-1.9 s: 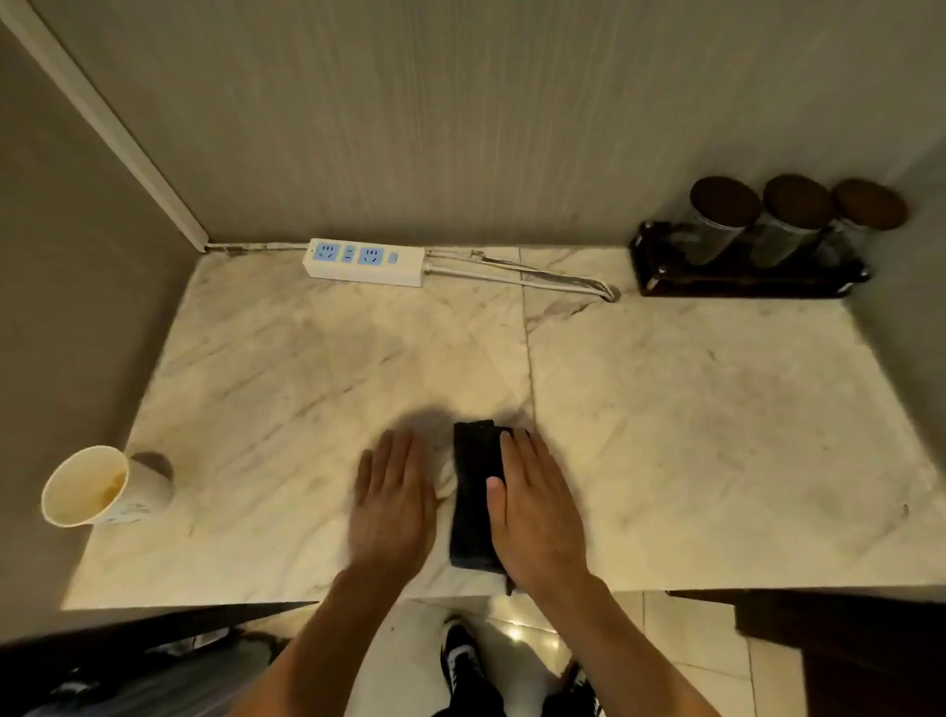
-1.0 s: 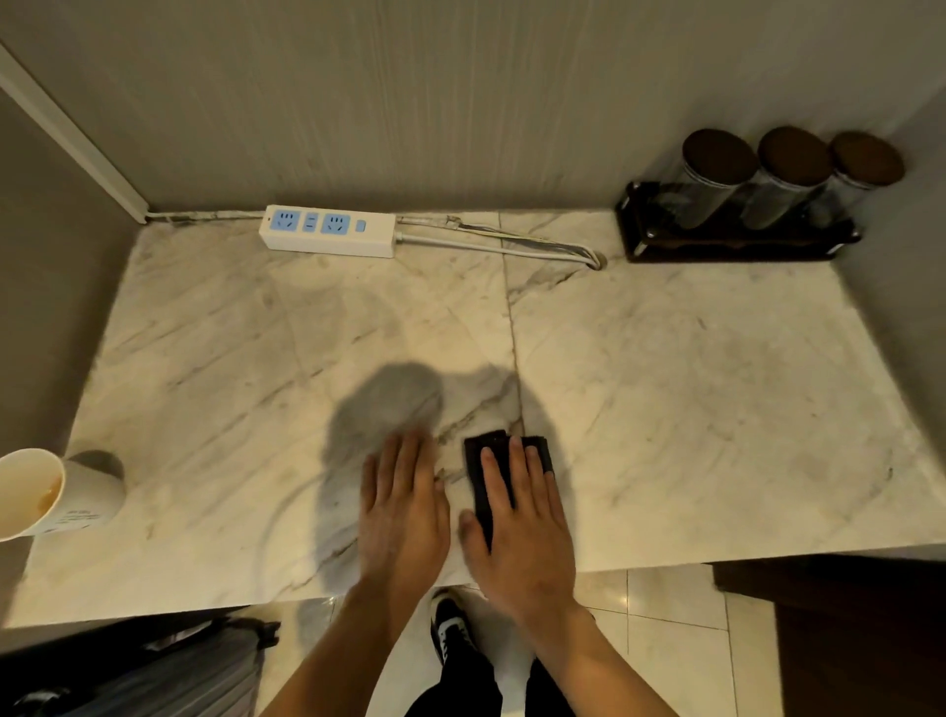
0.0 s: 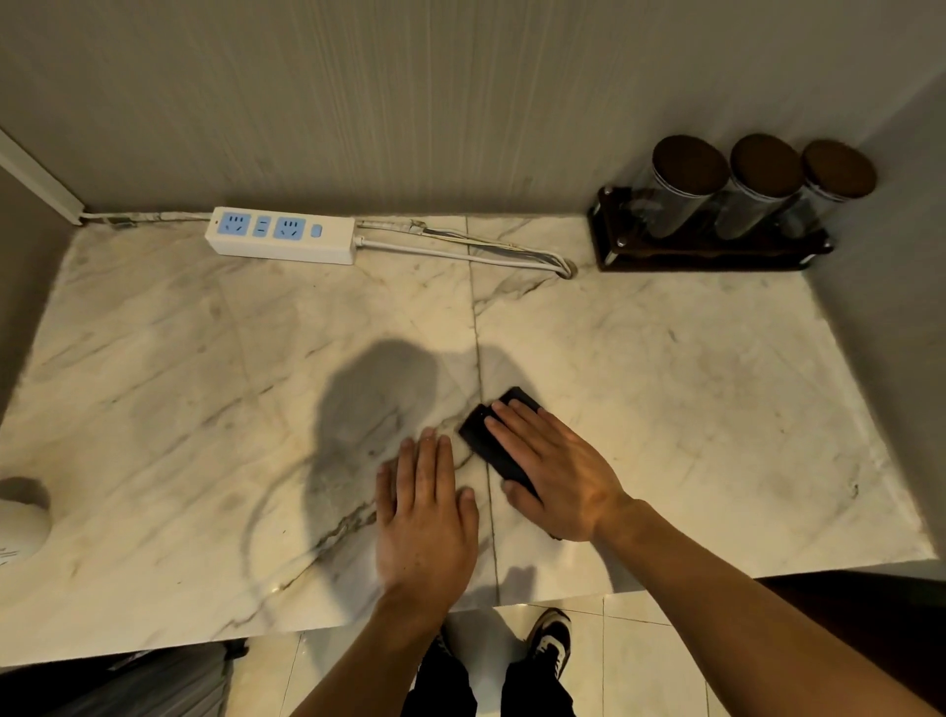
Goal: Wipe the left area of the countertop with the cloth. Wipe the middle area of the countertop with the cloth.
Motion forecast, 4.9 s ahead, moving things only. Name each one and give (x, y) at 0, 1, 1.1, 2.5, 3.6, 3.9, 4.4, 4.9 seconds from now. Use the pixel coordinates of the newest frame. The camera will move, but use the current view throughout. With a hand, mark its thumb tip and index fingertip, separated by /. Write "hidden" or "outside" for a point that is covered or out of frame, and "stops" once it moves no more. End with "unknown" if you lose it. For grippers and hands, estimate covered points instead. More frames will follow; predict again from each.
dark folded cloth: (510, 444) (522, 334) (526, 329) (591, 450) (622, 500) (625, 470) (619, 422) (613, 357)
left hand: (462, 487)/(435, 443) (464, 491)/(439, 443) (464, 492)/(439, 443) (467, 487)/(436, 439) (547, 465)/(524, 422) stops
right hand: (503, 475)/(493, 412) (501, 335)/(514, 287) (505, 327)/(524, 282) (562, 447)/(615, 418) (616, 527)/(611, 463) (628, 498)/(609, 439) (618, 442)/(600, 387) (603, 372)/(598, 318)

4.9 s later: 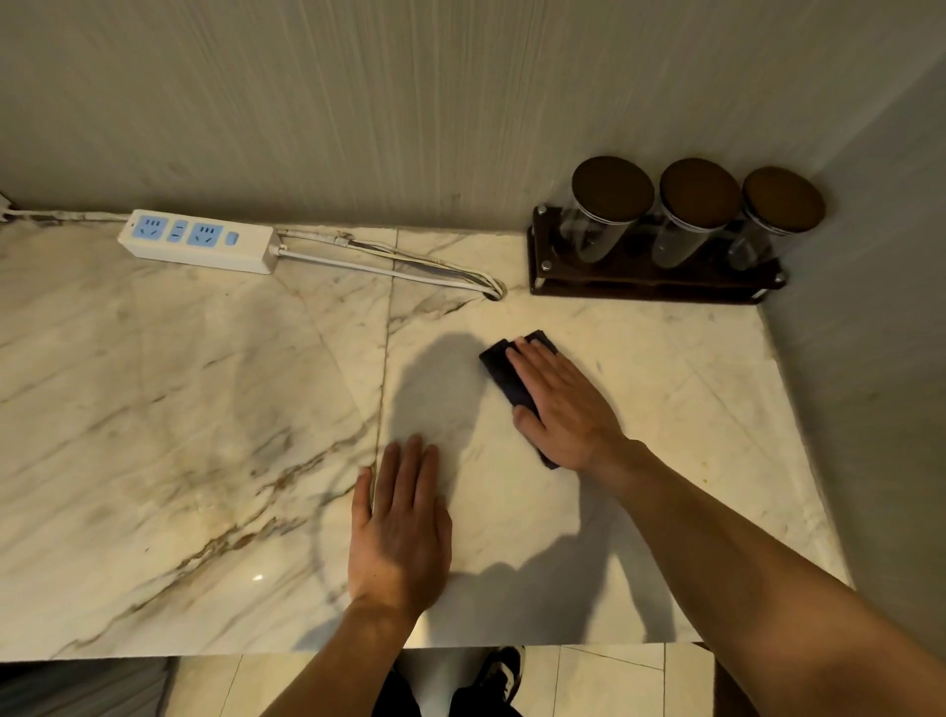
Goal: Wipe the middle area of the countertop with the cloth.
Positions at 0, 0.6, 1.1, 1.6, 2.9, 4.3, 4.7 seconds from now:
dark folded cloth: (528, 387) (550, 344) (574, 359) (593, 415) (608, 553) (614, 398) (623, 360)
left hand: (435, 502)/(425, 453) (433, 496)/(425, 452) (433, 500)/(425, 453) (434, 498)/(426, 453) (528, 500)/(512, 454) stops
right hand: (516, 403)/(515, 345) (527, 342)/(551, 298) (551, 358)/(595, 329) (571, 412)/(622, 388) (582, 572)/(607, 508) (598, 407)/(603, 352) (602, 357)/(619, 311)

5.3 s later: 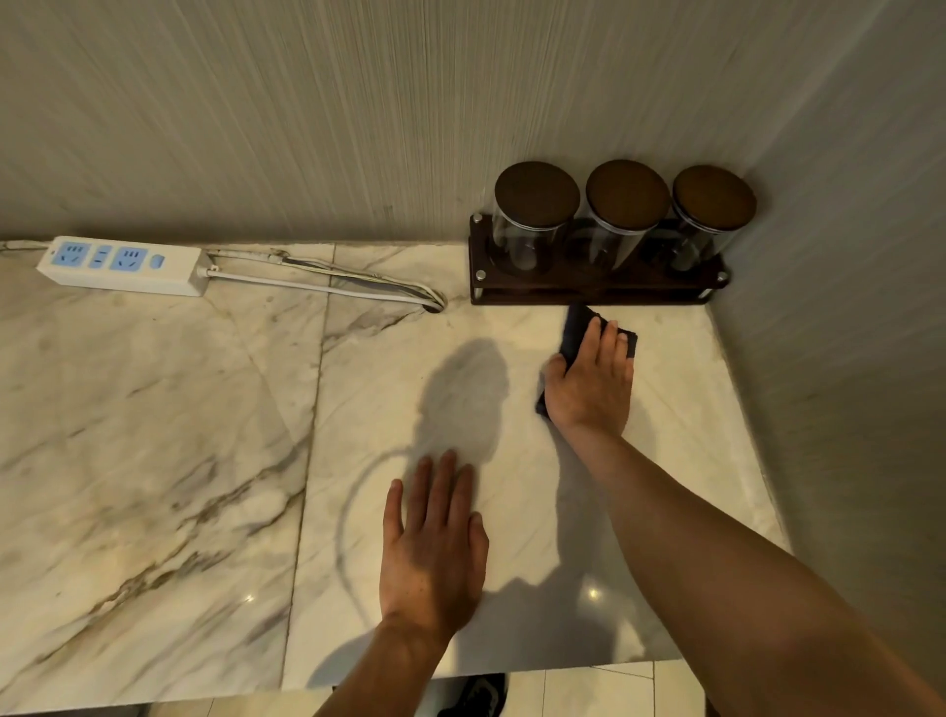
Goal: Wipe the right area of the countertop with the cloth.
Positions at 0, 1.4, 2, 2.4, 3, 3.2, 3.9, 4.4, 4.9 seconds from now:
dark folded cloth: (587, 359) (625, 580) (640, 563) (636, 505) (633, 421) (635, 396) (666, 357) (684, 380) (705, 455)
left hand: (471, 520)/(459, 473) (482, 518)/(468, 471) (535, 527)/(512, 474) stops
right hand: (563, 353)/(603, 319) (595, 597)/(624, 530) (633, 594)/(620, 521) (631, 529)/(616, 463) (621, 435)/(618, 376) (618, 405)/(621, 349) (641, 350)/(674, 313) (657, 376)/(713, 352) (676, 449)/(740, 429)

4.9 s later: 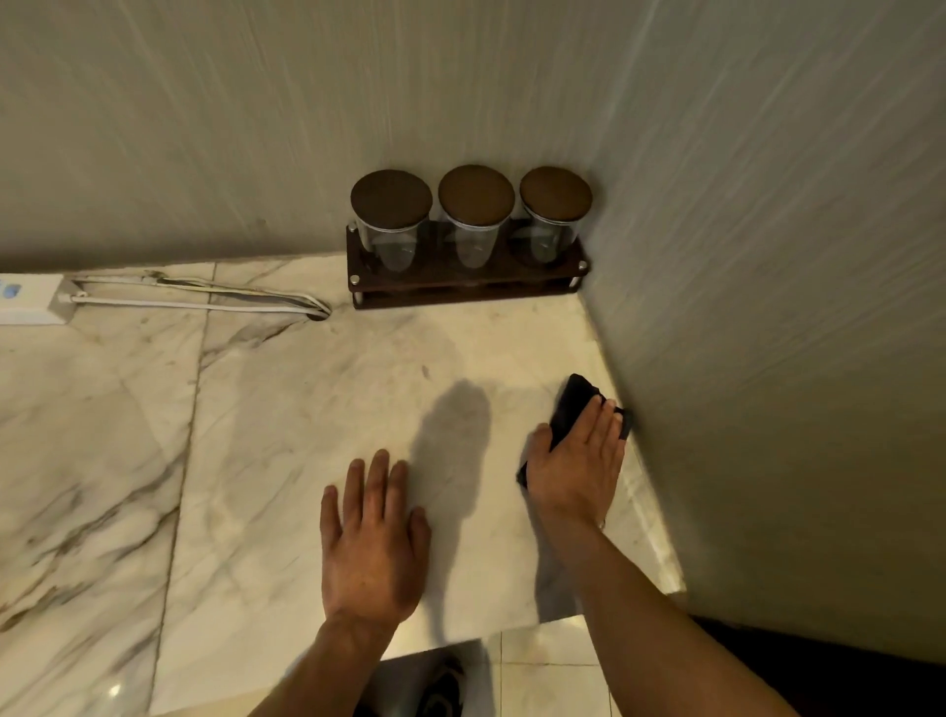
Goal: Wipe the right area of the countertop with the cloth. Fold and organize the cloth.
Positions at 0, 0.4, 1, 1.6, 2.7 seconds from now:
dark folded cloth: (576, 427) (595, 482) (624, 575) outside (71, 622)
left hand: (417, 512)/(395, 468) (417, 509)/(395, 463) (416, 513)/(397, 466) (473, 590)/(483, 573) outside/(7, 688)
right hand: (550, 425)/(604, 400) (578, 486)/(625, 455) (607, 583)/(657, 548) outside/(547, 694) (115, 563)/(103, 526)

